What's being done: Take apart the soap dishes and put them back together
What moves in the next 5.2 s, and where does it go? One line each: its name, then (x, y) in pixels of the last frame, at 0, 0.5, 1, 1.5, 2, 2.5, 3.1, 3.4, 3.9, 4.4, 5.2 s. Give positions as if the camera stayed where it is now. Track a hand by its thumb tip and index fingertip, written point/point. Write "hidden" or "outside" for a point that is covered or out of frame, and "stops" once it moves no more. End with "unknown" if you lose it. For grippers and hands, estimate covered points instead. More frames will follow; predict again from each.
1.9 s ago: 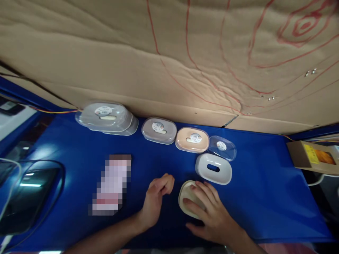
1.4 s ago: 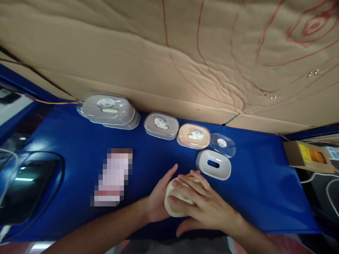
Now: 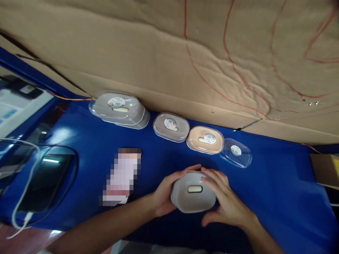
grey slotted soap dish insert: (194, 192) (194, 190) (193, 189) (193, 189) (194, 191) (193, 191) (193, 191) (196, 190) (243, 149) (242, 148) (245, 149)
clear lid with sticker: (236, 152) (249, 150) (194, 190) (195, 189) (196, 190) (195, 191) (195, 190) (197, 188) (245, 146) stops
grey slotted soap dish insert: (171, 128) (171, 128) (171, 128) (171, 128) (171, 128) (171, 128) (171, 128) (171, 128) (171, 128) (171, 128) (176, 173)
clear lid with sticker: (171, 126) (171, 126) (171, 126) (171, 126) (171, 126) (171, 126) (171, 126) (171, 126) (171, 126) (171, 126) (175, 169)
left hand: (187, 170)/(199, 167) (184, 163)/(198, 167) (185, 164)/(198, 167) (185, 166)/(198, 168) (185, 166)/(197, 170) (184, 167)/(197, 171) (184, 168)/(196, 169) (183, 164)/(197, 166) (185, 166)/(184, 185) (189, 180)/(180, 182) (177, 187)/(180, 154)
right hand: (204, 221)/(202, 177) (242, 159)/(259, 145) (195, 216)/(201, 179) (198, 215)/(202, 175) (199, 217)/(201, 178) (202, 223)/(202, 177) (198, 218)/(200, 178) (202, 212)/(203, 179) (239, 157)/(257, 143) (230, 162)/(248, 146) (198, 201)/(197, 179)

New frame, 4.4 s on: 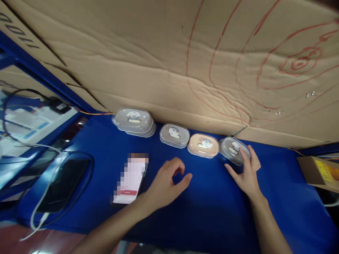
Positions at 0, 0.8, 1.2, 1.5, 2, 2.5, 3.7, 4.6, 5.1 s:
cream soap dish base: hidden hidden (200, 197) (200, 197) (197, 197) (206, 202) (195, 213) (182, 193) (182, 193)
grey slotted soap dish insert: (174, 136) (179, 174) (180, 187) (185, 193) (188, 195) (187, 193) (173, 163) stops
clear lid with sticker: (174, 134) (179, 172) (173, 151) (176, 152) (170, 141) stops
cream soap dish base: hidden hidden hidden hidden hidden hidden hidden (214, 222) (208, 212)
peach slotted soap dish insert: (203, 146) (203, 146) (203, 146) (203, 146) (203, 146) (203, 146) (202, 147) (214, 219) (208, 212)
clear lid with sticker: (204, 144) (204, 144) (204, 144) (204, 144) (204, 144) (204, 144) (203, 145) (203, 151) (201, 149)
left hand: (191, 174)/(183, 177) (180, 187)/(182, 157) (179, 162)/(174, 138) (182, 162)/(180, 139) (186, 212)/(192, 176) (178, 207)/(184, 173) (185, 208)/(195, 194) (199, 195)/(205, 191) (191, 192)/(196, 189)
right hand: (226, 164)/(238, 148) (200, 200)/(198, 178) (194, 210)/(191, 182) (195, 207)/(191, 192) (195, 208)/(191, 182) (199, 218)/(197, 175) (205, 159)/(203, 138) (204, 161)/(200, 142) (202, 160)/(197, 141)

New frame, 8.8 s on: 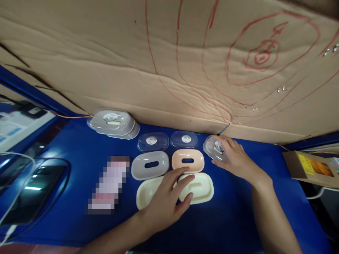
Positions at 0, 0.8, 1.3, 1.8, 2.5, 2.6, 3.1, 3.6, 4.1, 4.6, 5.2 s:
cream soap dish base: hidden (186, 182) (186, 183) (185, 184) (189, 190) (189, 191) (190, 190) (238, 195) (229, 190) (226, 190) (226, 190)
grey slotted soap dish insert: (217, 150) (186, 183) (186, 183) (186, 184) (220, 166) (219, 165) stops
clear lid with sticker: (218, 147) (199, 171) (212, 144) stops
left hand: (188, 194)/(194, 178) (168, 166)/(193, 173) (169, 167)/(190, 169) (168, 167)/(192, 173) (173, 170)/(191, 176) (174, 169)/(192, 176) (177, 171)/(195, 175) (154, 193)/(152, 172) (158, 180)/(159, 161) (160, 175)/(160, 156) (128, 214)/(128, 230)
right hand: (214, 159)/(212, 138) (195, 200)/(190, 154) (207, 155)/(205, 137) (182, 212)/(179, 174) (219, 176)/(217, 156) (218, 174)/(215, 156) (198, 216)/(197, 170) (237, 206)/(240, 180) (229, 199)/(228, 181) (226, 189)/(229, 172) (170, 211)/(162, 200)

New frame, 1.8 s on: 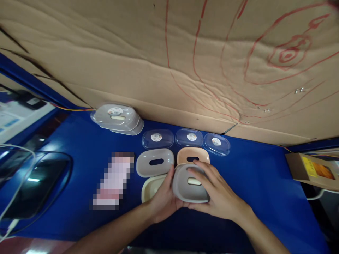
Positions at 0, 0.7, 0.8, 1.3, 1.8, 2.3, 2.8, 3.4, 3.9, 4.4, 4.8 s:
cream soap dish base: (192, 183) (196, 189) (195, 190) (197, 189) (243, 195) (234, 190) (231, 189) stops
grey slotted soap dish insert: (193, 183) (225, 166) (223, 164) stops
cream soap dish base: (154, 189) (154, 189) (154, 189) (154, 189) (154, 189) (154, 189) (154, 189) (154, 189) (126, 218) (135, 224) (136, 208)
grey slotted soap dish insert: (155, 162) (155, 162) (155, 162) (155, 162) (155, 162) (155, 162) (155, 162) (155, 162) (155, 162) (154, 157) (150, 196)
left hand: (175, 165)/(199, 172) (180, 168)/(197, 174) (181, 168)/(198, 175) (184, 170)/(201, 174) (160, 191)/(160, 170) (163, 178)/(164, 159) (165, 173)/(166, 154) (134, 212)/(135, 227) (120, 201)/(146, 194) (128, 198)/(153, 190) (132, 180)/(156, 177)
right hand: (189, 210)/(186, 173) (223, 175)/(223, 156) (222, 174)/(220, 156) (204, 215)/(204, 169) (241, 205)/(245, 180) (233, 199)/(232, 180) (230, 188)/(234, 172) (176, 209)/(168, 199) (141, 236)/(140, 222) (160, 167)/(154, 154) (162, 212)/(154, 184)

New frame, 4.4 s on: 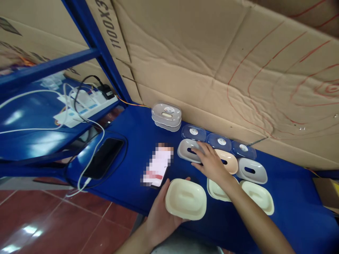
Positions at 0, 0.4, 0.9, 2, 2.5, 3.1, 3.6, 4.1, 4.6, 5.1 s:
cream soap dish base: (186, 199) (191, 184) (203, 172) (203, 174) (202, 173) hidden hidden hidden hidden hidden
grey slotted soap dish insert: (192, 151) (199, 178) (206, 172) (203, 173) (202, 172) (204, 175) (203, 174) (205, 178) (194, 140) (194, 140)
clear lid with sticker: (194, 133) (194, 133) (194, 133) (194, 133) (192, 140) (208, 172) (206, 173) (207, 177) (196, 138) (197, 143)
left hand: (172, 180)/(189, 180) (180, 165)/(197, 167) (199, 157)/(206, 158) (194, 155)/(204, 165) (192, 154)/(203, 161) (194, 155)/(209, 162) (194, 154)/(205, 157) (196, 156)/(206, 159) (192, 136)/(187, 130) unknown
right hand: (194, 162)/(191, 149) (203, 197)/(200, 171) (208, 186)/(207, 162) (206, 153)/(198, 142) (192, 148)/(190, 133) (206, 184)/(209, 160) (205, 187)/(209, 164) (204, 193)/(211, 168) (214, 191)/(224, 169) (210, 195)/(210, 176)

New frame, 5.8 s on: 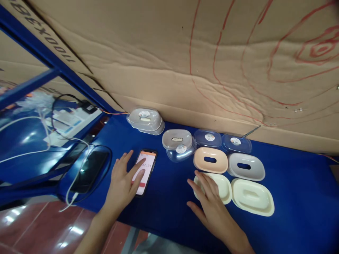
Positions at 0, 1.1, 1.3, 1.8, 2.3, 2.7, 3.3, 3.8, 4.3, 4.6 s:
clear lid with sticker: (181, 150) (177, 138) (178, 138) (178, 137) (178, 138) (178, 138) (175, 138) stops
cream soap dish base: (213, 188) (213, 188) (213, 188) (213, 188) (213, 188) (213, 188) (216, 201) (196, 191) (192, 187) (191, 185)
peach slotted soap dish insert: (210, 160) (210, 160) (210, 160) (210, 160) (210, 160) (210, 160) (210, 160) (210, 160) (209, 159) (203, 169)
left hand: (141, 171)/(146, 159) (174, 149)/(180, 132) (173, 148)/(180, 132) (178, 149)/(181, 132) (177, 148)/(182, 131) (177, 148)/(182, 132) (184, 174)/(190, 162) (188, 171)/(206, 184) (184, 168)/(199, 173) (183, 167)/(199, 172)
right hand: (191, 201)/(188, 181) (194, 200)/(189, 181) (194, 200)/(189, 181) (194, 200)/(188, 182) (193, 200)/(188, 182) (193, 200)/(188, 182) (208, 212)/(200, 198) (190, 202)/(189, 195) (205, 171)/(204, 163) (209, 177)/(204, 173)

